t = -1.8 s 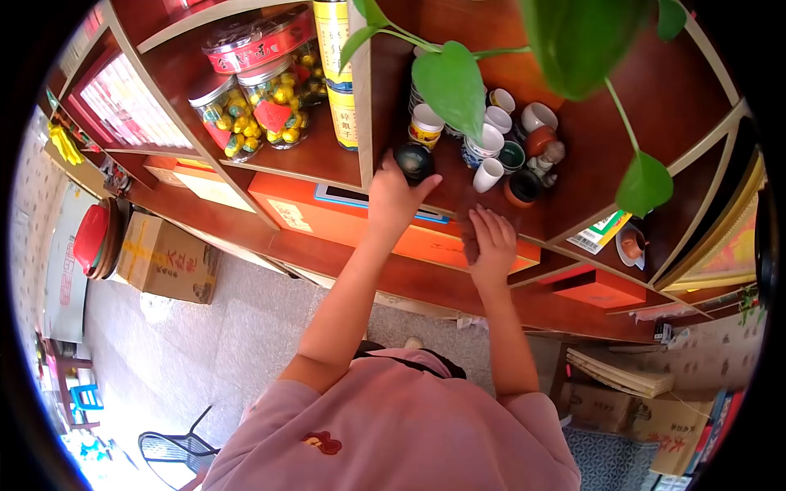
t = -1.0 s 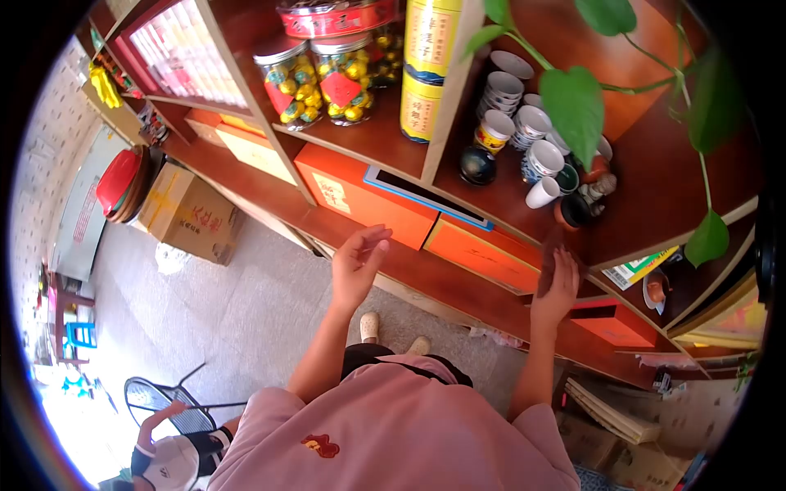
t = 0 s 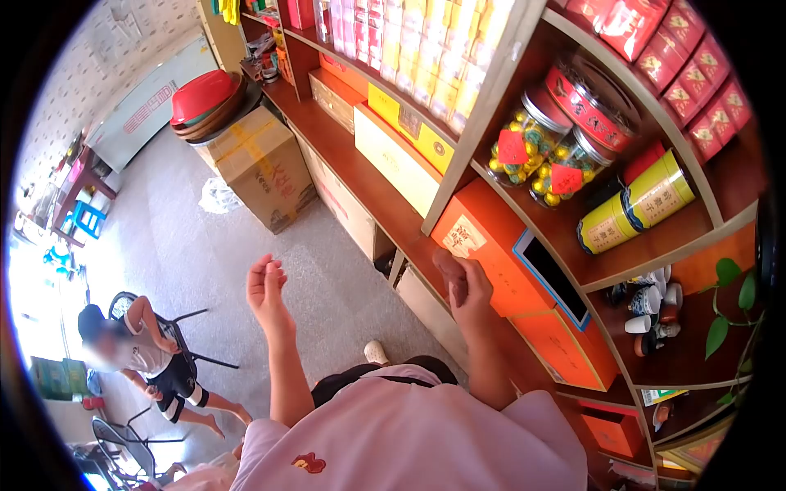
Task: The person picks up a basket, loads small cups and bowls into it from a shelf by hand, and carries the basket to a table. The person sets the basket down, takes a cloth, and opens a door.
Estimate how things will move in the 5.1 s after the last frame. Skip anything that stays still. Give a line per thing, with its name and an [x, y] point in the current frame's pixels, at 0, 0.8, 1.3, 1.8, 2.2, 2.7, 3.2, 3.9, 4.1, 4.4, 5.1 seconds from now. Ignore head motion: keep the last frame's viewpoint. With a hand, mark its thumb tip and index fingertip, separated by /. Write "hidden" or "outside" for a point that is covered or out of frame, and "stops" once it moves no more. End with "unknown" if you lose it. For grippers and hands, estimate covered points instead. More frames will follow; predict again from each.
brown cloth: [451, 274] [255, 126] [144, 125] [112, 136] [91, 143] [78, 145] [75, 144] [66, 156] [67, 160] [70, 159] [76, 157]
small black device: hidden hidden hidden hidden hidden [74, 171] [74, 171] [74, 171] [74, 171] [73, 171] [81, 155]
left hand: [269, 267]/[271, 257] [125, 179]/[134, 163] [88, 174]/[88, 176] [71, 175]/[69, 187] [59, 175]/[57, 185] [52, 172]/[53, 178] [60, 162]/[62, 162] [55, 170]/[57, 170] [58, 171]/[60, 170] [61, 176]/[62, 176] [68, 176]/[70, 179]
right hand: [456, 279]/[457, 259] [252, 121]/[257, 120] [147, 123]/[147, 118] [112, 137]/[111, 133] [90, 139]/[91, 139] [77, 142]/[79, 142] [74, 141]/[75, 142] [63, 158]/[65, 156] [65, 163]/[67, 160] [70, 171]/[72, 166] [75, 157]/[77, 153]

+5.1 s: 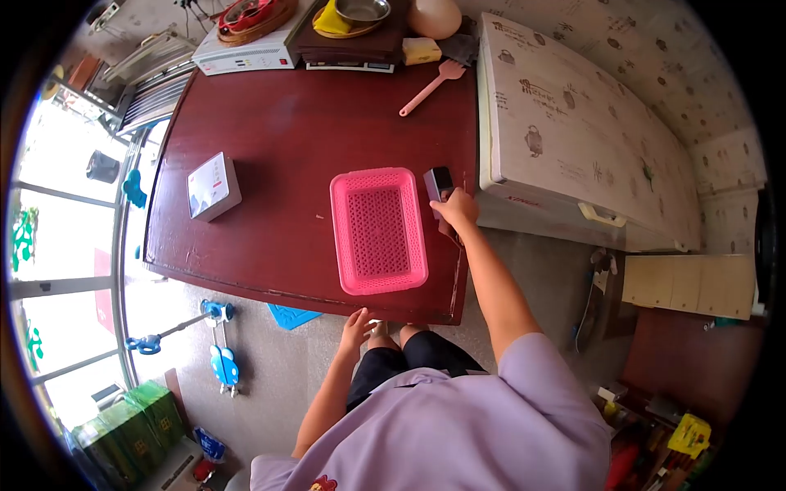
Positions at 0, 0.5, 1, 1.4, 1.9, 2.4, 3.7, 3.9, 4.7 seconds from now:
brown cloth: [445, 223] [445, 234] [587, 372] [595, 472] outside outside outside outside outside
pink plastic basket: [378, 231] [379, 234] [515, 310] [578, 433] [597, 483] [624, 460] [635, 478] [632, 485] outside
small black device: [438, 184] [435, 203] [436, 212] [436, 212] [436, 212] [436, 212] hidden hidden hidden
left hand: [367, 310]/[368, 309] [361, 285]/[361, 282] [450, 335]/[457, 322] [551, 435]/[558, 418] [586, 479]/[591, 469] [624, 455]/[621, 453] [627, 487]/[627, 483] outside/[626, 488] outside
right hand: [433, 201]/[453, 194] [441, 221]/[464, 204] [620, 369]/[611, 356] [610, 481]/[611, 470] outside outside outside outside outside

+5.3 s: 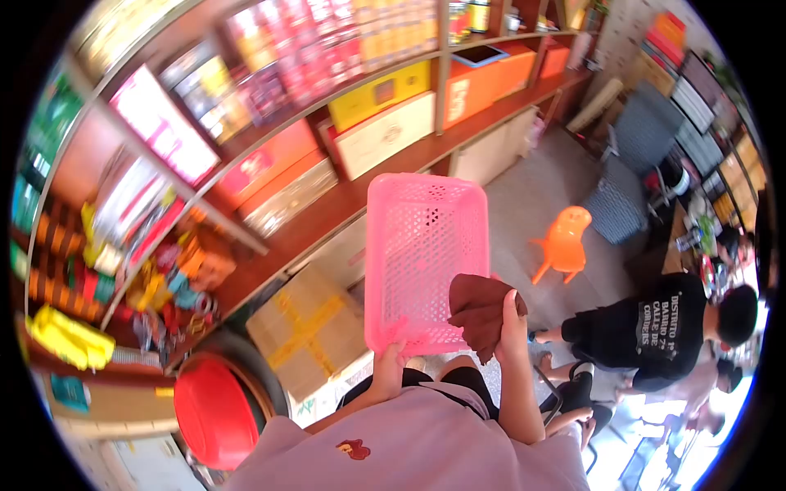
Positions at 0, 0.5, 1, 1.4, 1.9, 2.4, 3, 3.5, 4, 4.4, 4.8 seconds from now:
brown cloth: [480, 312] [565, 178] [579, 108] [581, 87] [562, 75] hidden hidden hidden hidden hidden hidden
pink plastic basket: [427, 264] [525, 153] [549, 104] [550, 87] [542, 74] [538, 60] [542, 53] stops
black and terracotta cup: hidden hidden [519, 23] [519, 23] [519, 23] [519, 23] [519, 23] [518, 22] [534, 43] [524, 52] [529, 47]
left hand: [401, 340]/[401, 321] [510, 189]/[510, 186] [535, 118]/[536, 123] [531, 89]/[534, 98] [540, 80]/[539, 86] [549, 69]/[545, 74] [549, 61]/[543, 66] [549, 66]/[542, 71] stops
right hand: [517, 289]/[488, 281] [591, 167]/[570, 166] [601, 102]/[585, 101] [594, 81]/[585, 82] [570, 73]/[564, 68] [533, 86]/[527, 89] [549, 30]/[546, 23] [521, 23]/[518, 16] [539, 43]/[533, 37] [530, 54]/[526, 47] [541, 49]/[537, 42]

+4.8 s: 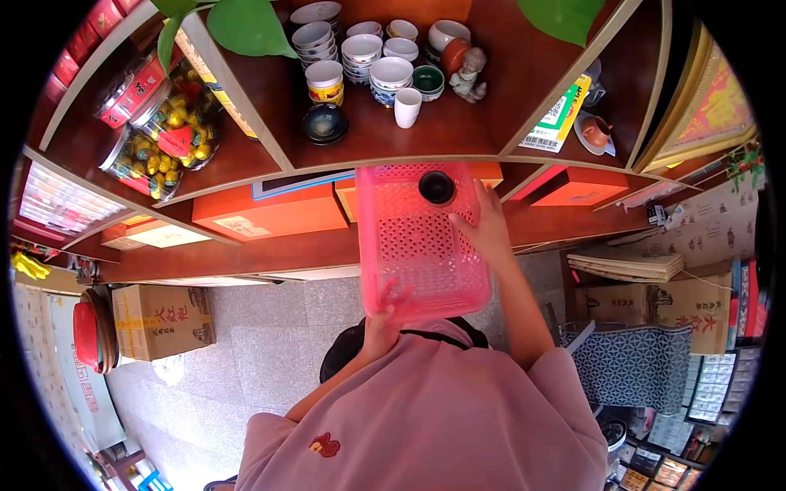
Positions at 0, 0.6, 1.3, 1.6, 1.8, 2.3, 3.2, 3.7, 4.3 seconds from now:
pink plastic basket: [422, 242] [415, 251] stops
black and terracotta cup: [436, 188] [428, 203] [427, 212] [427, 211] [426, 210] hidden hidden [427, 212] [427, 213]
small white cup: [408, 107] [408, 107] [408, 107] [406, 105] [423, 132] [417, 215] [404, 202] stops
stack of blue-and-white cups: [391, 80] [391, 80] [391, 80] [391, 80] [391, 80] [391, 80] [391, 80] [389, 77] [402, 116]
left hand: [387, 306]/[382, 276] [379, 301]/[375, 281] [376, 295]/[375, 285] stops
right hand: [453, 213]/[470, 185] [456, 237]/[454, 225] [399, 120]/[427, 87] [396, 118]/[419, 93] [414, 144]/[432, 117] [413, 226]/[420, 206] [400, 214]/[411, 184] [371, 92]/[408, 46] [390, 138]/[420, 84]

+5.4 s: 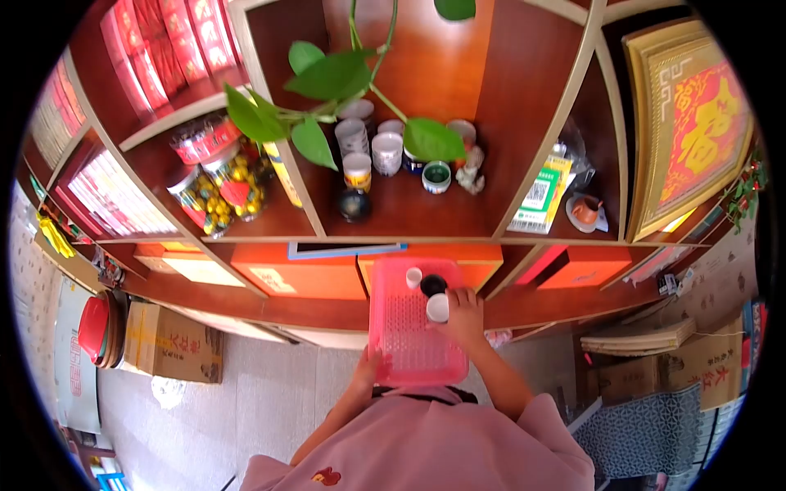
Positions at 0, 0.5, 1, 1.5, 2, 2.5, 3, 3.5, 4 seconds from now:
pink plastic basket: [419, 322] [417, 321] [415, 320] [416, 321] [417, 321] [416, 319] [412, 321] [404, 303] [400, 298]
black and terracotta cup: [432, 286] [433, 287] [429, 288] [431, 288] [432, 286] [431, 283] [430, 285] [420, 255] [415, 251]
small white cup: [413, 277] [413, 280] [410, 280] [411, 279] [413, 278] [412, 276] [411, 276] [399, 250] [394, 248]
stack of blue-and-white cups: [440, 308] [439, 309] [440, 310] [441, 310] [441, 308] [441, 308] [439, 312] [431, 281] [427, 278]
green leafy vine: [350, 96] [350, 96] outside outside hidden hidden hidden hidden hidden
left hand: [379, 346]/[379, 339] [378, 348]/[382, 342] [379, 348]/[381, 340] [381, 348]/[384, 340] [381, 347]/[383, 342] [382, 351]/[380, 339] [376, 353]/[376, 343] [359, 324]/[362, 315] [355, 329]/[372, 324]
right hand: [433, 326]/[449, 289] [473, 144]/[479, 123] outside outside [309, 85]/[309, 75] [433, 227]/[438, 224] [459, 309]/[446, 309] [456, 280]/[446, 282] [453, 276]/[451, 276]

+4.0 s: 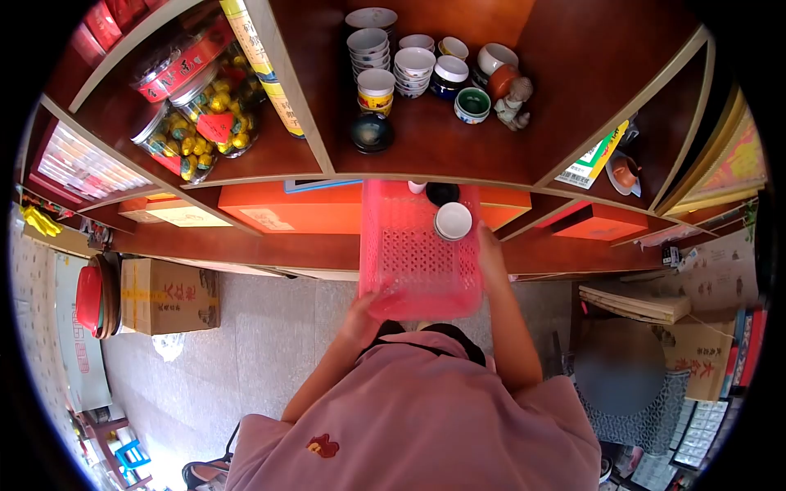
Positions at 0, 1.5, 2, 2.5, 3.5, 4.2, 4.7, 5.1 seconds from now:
dark glazed bowl: [371, 133] [442, 262] [443, 266] [444, 263] stops
green-lined cup stack: [472, 106] [472, 106] [472, 106] [472, 106] [462, 169] [442, 269] [402, 284] [399, 269]
right hand: [482, 223]/[477, 221] [455, 283]/[428, 251] [452, 268]/[433, 255] [454, 265]/[435, 246] [454, 191]/[453, 146] [451, 289]/[433, 259] [379, 127]/[407, 87] [359, 108]/[384, 86]

